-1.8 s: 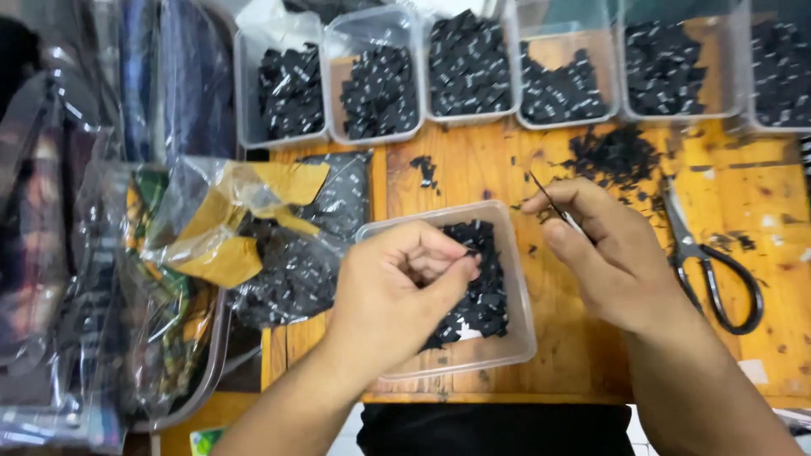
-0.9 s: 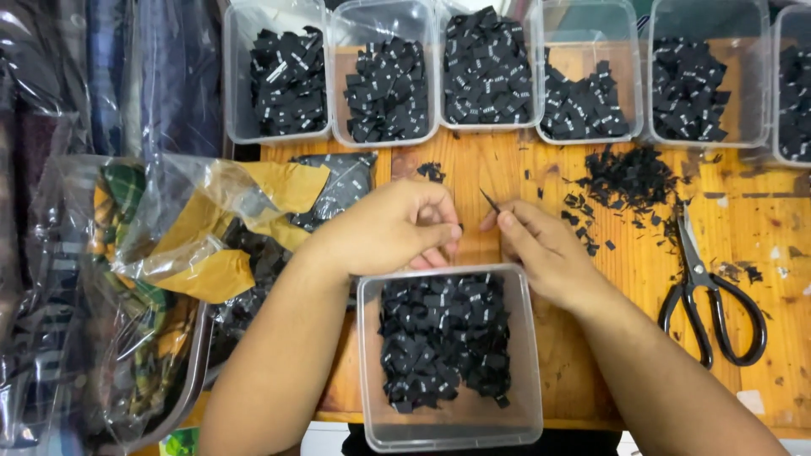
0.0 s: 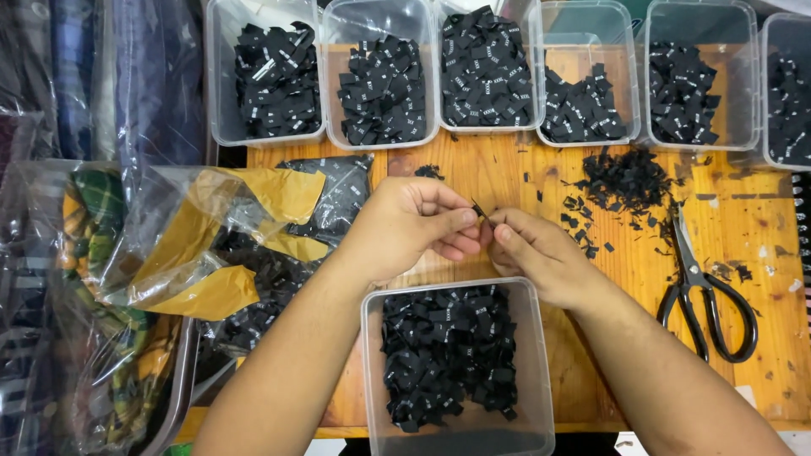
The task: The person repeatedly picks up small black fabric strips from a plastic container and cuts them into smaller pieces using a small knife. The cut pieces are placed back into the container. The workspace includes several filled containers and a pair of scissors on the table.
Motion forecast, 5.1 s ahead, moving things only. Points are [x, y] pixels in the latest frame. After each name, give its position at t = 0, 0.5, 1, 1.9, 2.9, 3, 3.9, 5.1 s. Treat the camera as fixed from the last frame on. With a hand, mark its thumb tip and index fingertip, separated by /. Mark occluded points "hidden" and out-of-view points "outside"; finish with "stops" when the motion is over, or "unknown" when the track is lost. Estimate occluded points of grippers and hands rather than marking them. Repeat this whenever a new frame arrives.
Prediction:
small black fabric label: [476, 210] [476, 214] [473, 214] [469, 212] [384, 123] [385, 128] hidden [456, 223]
left hand: [473, 218]/[478, 214] [474, 221]/[476, 217] [470, 220]/[475, 218] [467, 221]/[471, 217] [362, 144]/[375, 124] [366, 150]/[383, 120] [438, 218]/[446, 216] [453, 230]/[456, 193]
right hand: [500, 224]/[477, 248] [496, 231]/[476, 253] [494, 231]/[473, 257] [493, 232]/[475, 259] [503, 221]/[479, 233] [504, 222]/[479, 234] [499, 239]/[476, 227] [479, 249]/[464, 239]

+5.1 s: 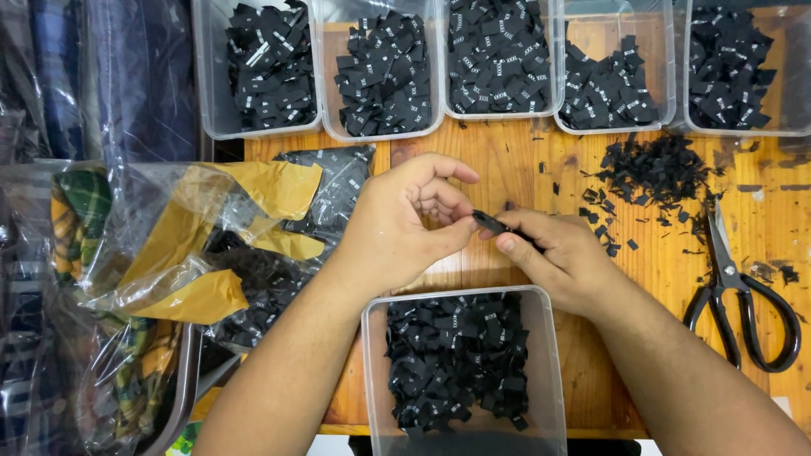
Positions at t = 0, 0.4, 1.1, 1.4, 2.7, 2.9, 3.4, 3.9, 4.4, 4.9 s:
small black thread snips: [506, 231] [507, 230] [512, 215] [512, 219] [509, 218] [509, 215] [504, 221] stops
small black fabric label: hidden hidden hidden hidden [506, 301] [488, 243] [460, 199] [478, 214] stops
left hand: [473, 224]/[476, 184] [479, 223]/[479, 183] [377, 132]/[392, 123] [368, 149]/[387, 100] [505, 309]/[506, 308] [477, 254]/[487, 262] [458, 204]/[462, 203] [475, 221]/[480, 217] stops
right hand: [500, 243]/[484, 232] [502, 239]/[488, 237] [512, 224]/[492, 220] [512, 228]/[493, 225] [511, 226]/[488, 221] [513, 224]/[490, 219] [503, 233]/[484, 231] stops

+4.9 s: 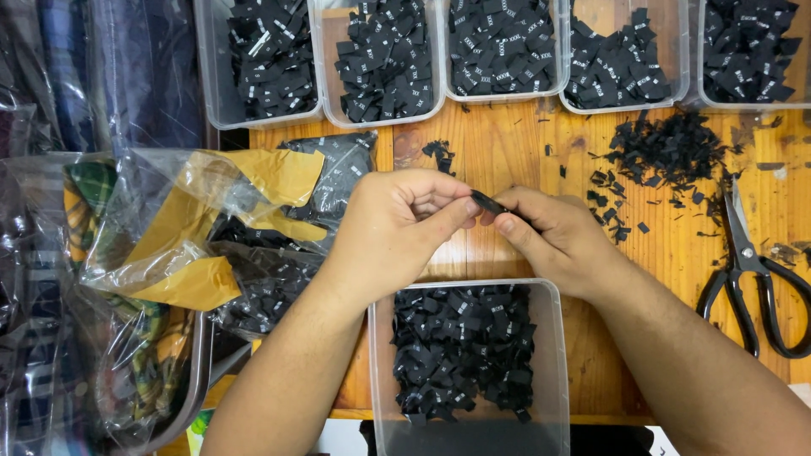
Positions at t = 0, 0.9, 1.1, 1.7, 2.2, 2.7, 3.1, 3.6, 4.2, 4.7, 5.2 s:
small black thread snips: [502, 212] [509, 199] [512, 197] [543, 208] [522, 213] [522, 211] [526, 207] [521, 210] [498, 209] stops
small black fabric label: [476, 198] [473, 185] [477, 187] [501, 202] [479, 211] [479, 215] [482, 211] [486, 211] [466, 192] [471, 195] [475, 195]
left hand: [473, 204]/[478, 200] [463, 197]/[475, 198] [454, 197]/[487, 181] [473, 217]/[503, 167] [475, 209]/[488, 195] [476, 219]/[496, 210] [472, 216]/[486, 204] [476, 216]/[482, 206] [465, 200]/[466, 181] [468, 204]/[468, 187] [471, 206]/[470, 187]
right hand: [499, 223]/[482, 218] [515, 209]/[494, 213] [520, 209]/[497, 210] [511, 216]/[511, 214] [491, 233]/[494, 220] [491, 227]/[493, 214] [490, 219]/[491, 205] [493, 219]/[493, 210] [491, 223]/[485, 220] stops

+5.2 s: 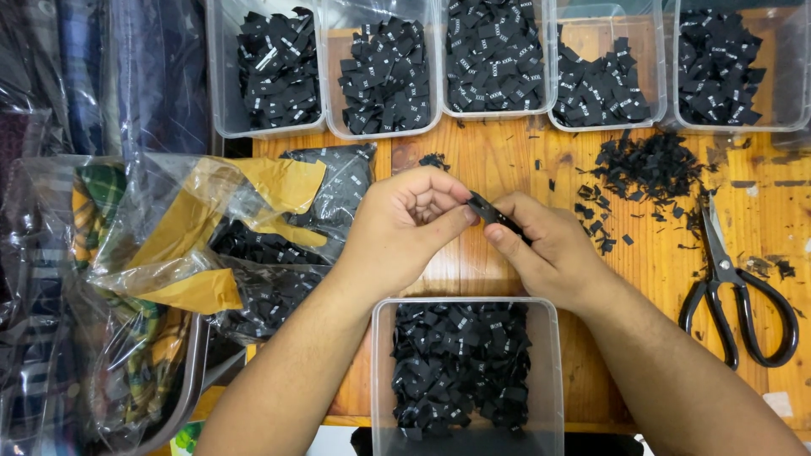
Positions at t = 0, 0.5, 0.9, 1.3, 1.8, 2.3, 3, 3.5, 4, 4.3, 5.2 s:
small black thread snips: [501, 219] [500, 218] [501, 217] [501, 216] [502, 221] [502, 221] [522, 197] [536, 208] [536, 206] [550, 187] [554, 186]
left hand: [471, 214]/[471, 196] [474, 216]/[475, 198] [475, 209]/[477, 201] [474, 208]/[477, 200] [473, 209]/[478, 200] [471, 210]/[476, 202] [467, 209]/[473, 199] [459, 147]/[471, 139] [457, 102]/[481, 64] [484, 277]/[508, 257] [455, 293]/[450, 301]
right hand: [493, 226]/[486, 232] [495, 225]/[488, 232] [496, 224]/[487, 233] [496, 224]/[489, 232] [499, 224]/[490, 232] [501, 226]/[491, 233] [523, 206]/[509, 219] [524, 205]/[510, 214] [525, 213]/[510, 212] [553, 206]/[527, 195] [561, 207]/[539, 185]

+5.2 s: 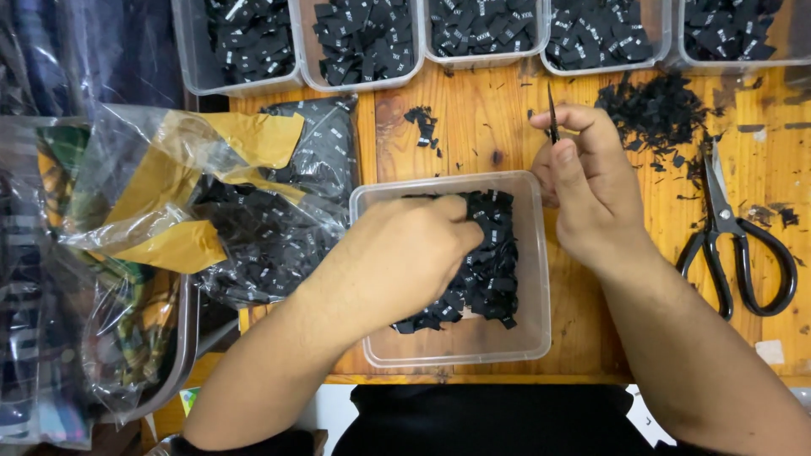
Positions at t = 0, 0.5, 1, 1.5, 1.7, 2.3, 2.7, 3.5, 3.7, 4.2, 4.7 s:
small black thread snips: [554, 127] [555, 129] [562, 131] [571, 198] [567, 233] [575, 209] [575, 216] [542, 184] [538, 172] [517, 150] [494, 167]
clear square plastic container of black labels: [451, 271] [451, 271] [451, 271] [451, 271] [451, 271] [451, 271] [451, 271] [451, 271] [451, 291] [459, 332] [471, 337]
small black fabric label: hidden hidden [482, 216] [479, 212] [488, 219] [495, 206] [497, 208] [472, 194] [439, 163] [445, 147] [466, 149]
left hand: [450, 248]/[445, 256] [438, 267]/[445, 272] [481, 225]/[475, 223] [476, 218]/[492, 202] [478, 221]/[484, 211] [479, 209]/[479, 196] [483, 216]/[477, 197] [462, 203]/[467, 186] [432, 179]/[434, 163] [438, 158]/[440, 135] [464, 158]/[464, 135]
right hand: [561, 149]/[538, 128] [565, 151]/[543, 130] [572, 151]/[543, 131] [515, 217]/[514, 180] [500, 236]/[506, 228] [510, 223]/[518, 203] [511, 226]/[513, 200] [536, 198]/[496, 180] [498, 203]/[489, 191] [520, 165]/[489, 193] [507, 172]/[476, 189]

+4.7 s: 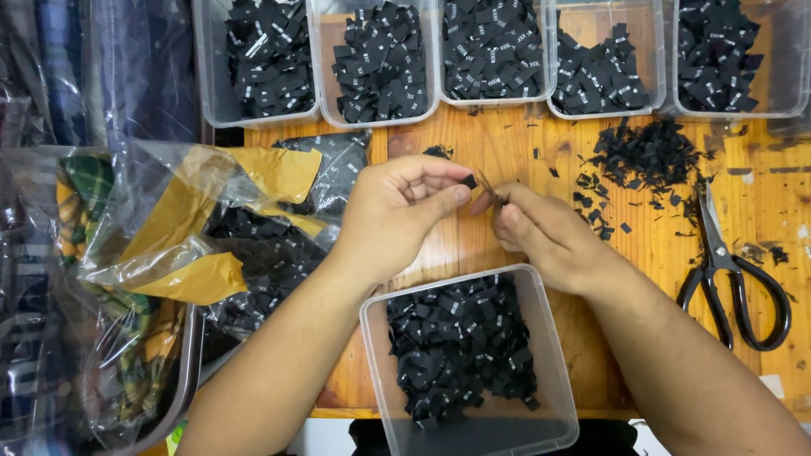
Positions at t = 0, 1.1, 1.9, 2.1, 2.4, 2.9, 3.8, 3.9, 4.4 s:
small black thread snips: [494, 199] [494, 198] [493, 199] [493, 199] [515, 177] [530, 208] [540, 212] [541, 209] [541, 206]
small black fabric label: [469, 182] [475, 184] [476, 186] [476, 186] [484, 195] [484, 206] [485, 224] [486, 223] [488, 218]
left hand: [467, 191]/[467, 170] [471, 187]/[470, 175] [473, 190]/[473, 179] [471, 192]/[473, 183] [477, 201]/[485, 185] [496, 225]/[502, 232] [493, 236]/[493, 212] [490, 233]/[489, 212] [489, 232]/[487, 209]
right hand: [507, 205]/[477, 218] [501, 208]/[494, 227] [501, 207]/[499, 229] [500, 208]/[500, 233] [529, 185]/[502, 210] [506, 221]/[492, 232] [492, 227]/[489, 217] [495, 222]/[489, 213] [497, 214]/[496, 206]

